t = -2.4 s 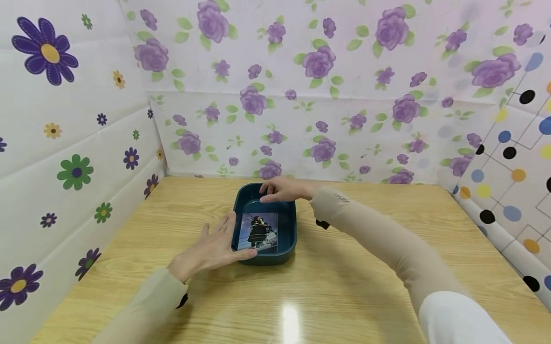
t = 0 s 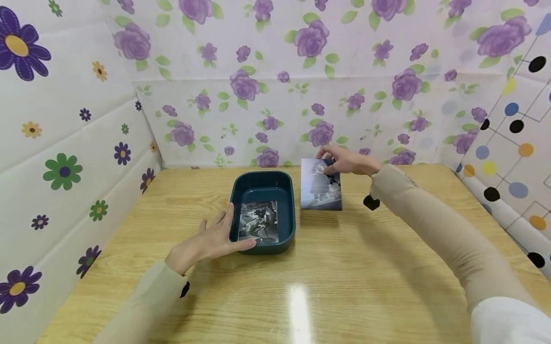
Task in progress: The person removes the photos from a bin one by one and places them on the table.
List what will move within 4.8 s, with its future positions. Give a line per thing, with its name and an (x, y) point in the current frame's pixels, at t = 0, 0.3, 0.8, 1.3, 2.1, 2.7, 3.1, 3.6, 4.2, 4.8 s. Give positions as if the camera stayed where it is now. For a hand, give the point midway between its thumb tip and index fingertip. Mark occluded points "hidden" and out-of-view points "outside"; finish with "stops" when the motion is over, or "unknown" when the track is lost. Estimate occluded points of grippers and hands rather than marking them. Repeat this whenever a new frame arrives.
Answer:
blue photo of a figure in a black dress: (321, 184) (324, 204) stops
grayscale photo of a busy scene: (258, 221) (258, 221) (258, 221) (258, 221) (257, 222) (257, 216) (261, 208) (310, 175) (365, 199) (364, 202)
right hand: (315, 167) (317, 186) (317, 186) (307, 175) (260, 208) (258, 202) (260, 188) (313, 160) (361, 182) (358, 186)

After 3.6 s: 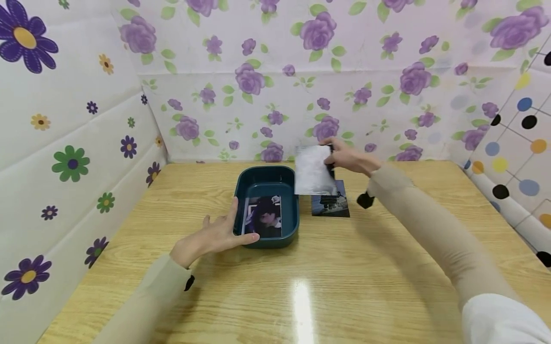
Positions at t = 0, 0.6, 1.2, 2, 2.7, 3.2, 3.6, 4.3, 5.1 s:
grayscale photo of a busy scene: (315, 170) (370, 195) (370, 199) stops
dark purple portrait photo: (263, 217) (263, 217) (263, 217) (263, 217) (262, 218) (262, 217) (262, 212) (268, 189) (403, 184)
right hand: (318, 155) (366, 179) (363, 183) (288, 162) (262, 202) (262, 204) (260, 197) (269, 169) (393, 167)

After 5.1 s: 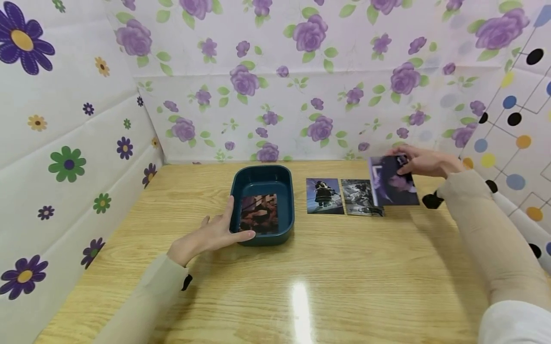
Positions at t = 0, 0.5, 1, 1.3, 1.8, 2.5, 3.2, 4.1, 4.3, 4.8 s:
dark purple portrait photo: (393, 181) (406, 198) stops
dark reddish-brown photo: (259, 214) (259, 214) (259, 214) (259, 214) (259, 214) (258, 213) (260, 199) (369, 155) (407, 164) (453, 197)
right hand: (385, 165) (395, 183) (384, 177) (340, 158) (264, 183) (261, 202) (260, 180) (369, 142) (404, 148) (441, 182)

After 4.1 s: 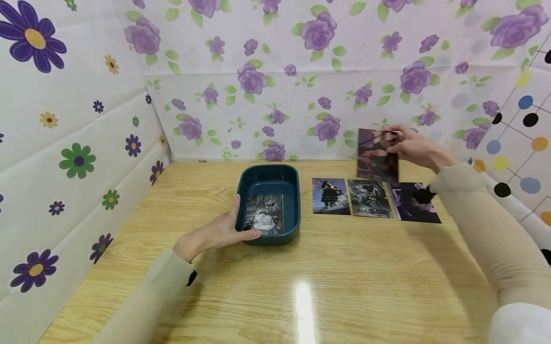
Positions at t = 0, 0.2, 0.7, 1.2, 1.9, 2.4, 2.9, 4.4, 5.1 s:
dark reddish-brown photo: (378, 156) (417, 166) (464, 200) (461, 204) stops
grayscale photo of a figure in a white dress: (264, 214) (264, 214) (264, 214) (264, 214) (264, 214) (264, 214) (264, 214) (262, 201) (333, 218)
right hand: (377, 142) (414, 148) (452, 184) (451, 186) (378, 153) (289, 167) (264, 198) (266, 178) (332, 198)

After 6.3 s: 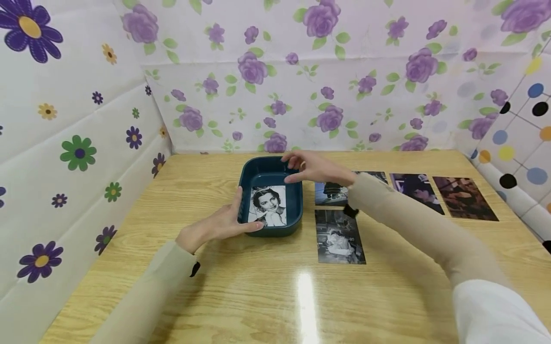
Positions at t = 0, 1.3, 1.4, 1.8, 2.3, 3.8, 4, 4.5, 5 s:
black-and-white close-up photo of a woman: (268, 206) (267, 204) (267, 203) (267, 200) (269, 197) (389, 238) (390, 238) (385, 242) (385, 242)
right hand: (281, 173) (267, 193) (266, 192) (265, 186) (267, 179) (383, 218) (381, 218) (364, 202) (283, 170)

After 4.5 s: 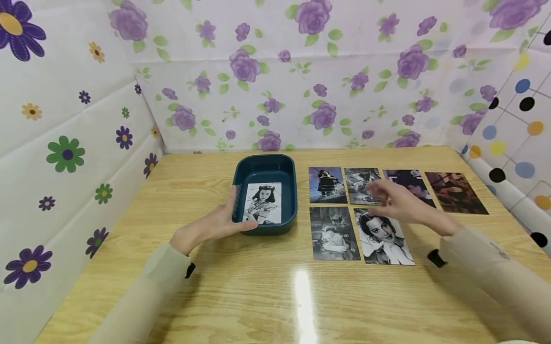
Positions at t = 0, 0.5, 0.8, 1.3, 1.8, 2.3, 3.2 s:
right hand: (358, 199) (277, 168) (262, 183) (265, 192) (266, 193) (261, 186) unknown

